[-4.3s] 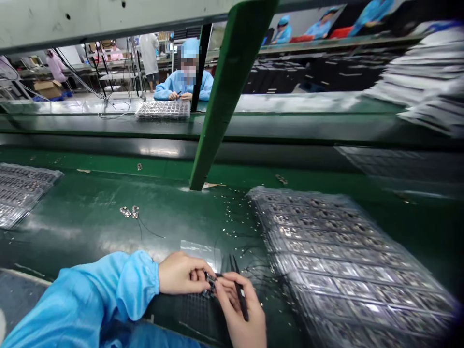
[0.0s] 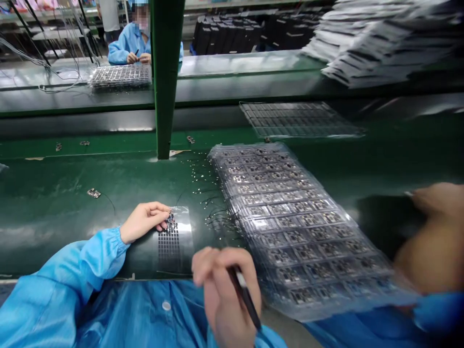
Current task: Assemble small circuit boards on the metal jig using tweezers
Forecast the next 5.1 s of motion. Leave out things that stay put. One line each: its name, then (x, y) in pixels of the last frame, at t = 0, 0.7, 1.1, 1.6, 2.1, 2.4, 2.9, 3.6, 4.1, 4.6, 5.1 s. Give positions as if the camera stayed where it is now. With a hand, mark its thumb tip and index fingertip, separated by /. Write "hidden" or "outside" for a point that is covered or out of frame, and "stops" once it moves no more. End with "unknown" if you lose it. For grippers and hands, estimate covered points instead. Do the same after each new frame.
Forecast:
black tweezers: hidden (193, 234) (193, 233) (193, 231) (192, 231) (192, 232) (208, 230) (205, 223) (206, 223) (210, 225) (204, 234)
small circuit board with wire: (170, 221) (164, 237) (164, 236) (167, 234) (167, 235) (166, 236) (159, 223) (168, 234) (168, 234) (168, 234) (169, 237)
left hand: (172, 214)/(171, 213) (178, 232)/(179, 226) (174, 227)/(177, 222) (170, 225)/(171, 226) (171, 229)/(173, 230) (172, 230)/(172, 232) (165, 218)/(164, 223) (174, 228)/(171, 233) stops

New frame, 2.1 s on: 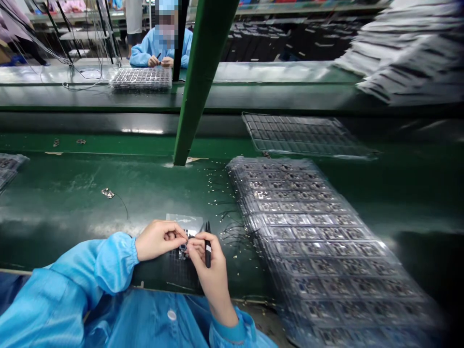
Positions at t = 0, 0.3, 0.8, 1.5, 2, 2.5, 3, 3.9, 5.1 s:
black tweezers: (208, 246) (208, 246) (224, 246) (221, 238) (222, 237) (228, 241) (221, 250) stops
small circuit board with wire: (183, 247) (182, 248) (175, 233) (183, 246) (183, 247) (184, 246) (185, 250) stops
left hand: (184, 239)/(186, 241) (185, 241)/(185, 242) (180, 227)/(177, 232) (187, 239)/(184, 244) stops
right hand: (189, 243)/(195, 239) (189, 243)/(196, 240) (226, 241)/(215, 229) (203, 231)/(208, 236) (203, 230)/(210, 237) (212, 232)/(217, 239) (207, 241)/(211, 247) stops

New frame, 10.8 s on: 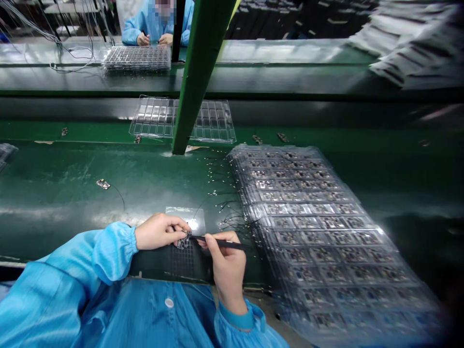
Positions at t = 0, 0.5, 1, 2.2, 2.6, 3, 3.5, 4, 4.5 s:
left hand: (185, 236)/(190, 233) (186, 237)/(191, 233) (188, 237)/(190, 234) (188, 235)/(188, 236) (189, 234)/(190, 234) (191, 234)/(189, 236) (190, 231)/(187, 233) (190, 229)/(187, 232) (189, 223)/(186, 225)
right hand: (206, 234)/(210, 240) (205, 234)/(210, 240) (206, 234)/(210, 240) (204, 234)/(209, 241) (205, 235)/(210, 240) (205, 236)/(210, 241) (206, 236)/(211, 239) (207, 235)/(211, 238) (220, 231)/(210, 223)

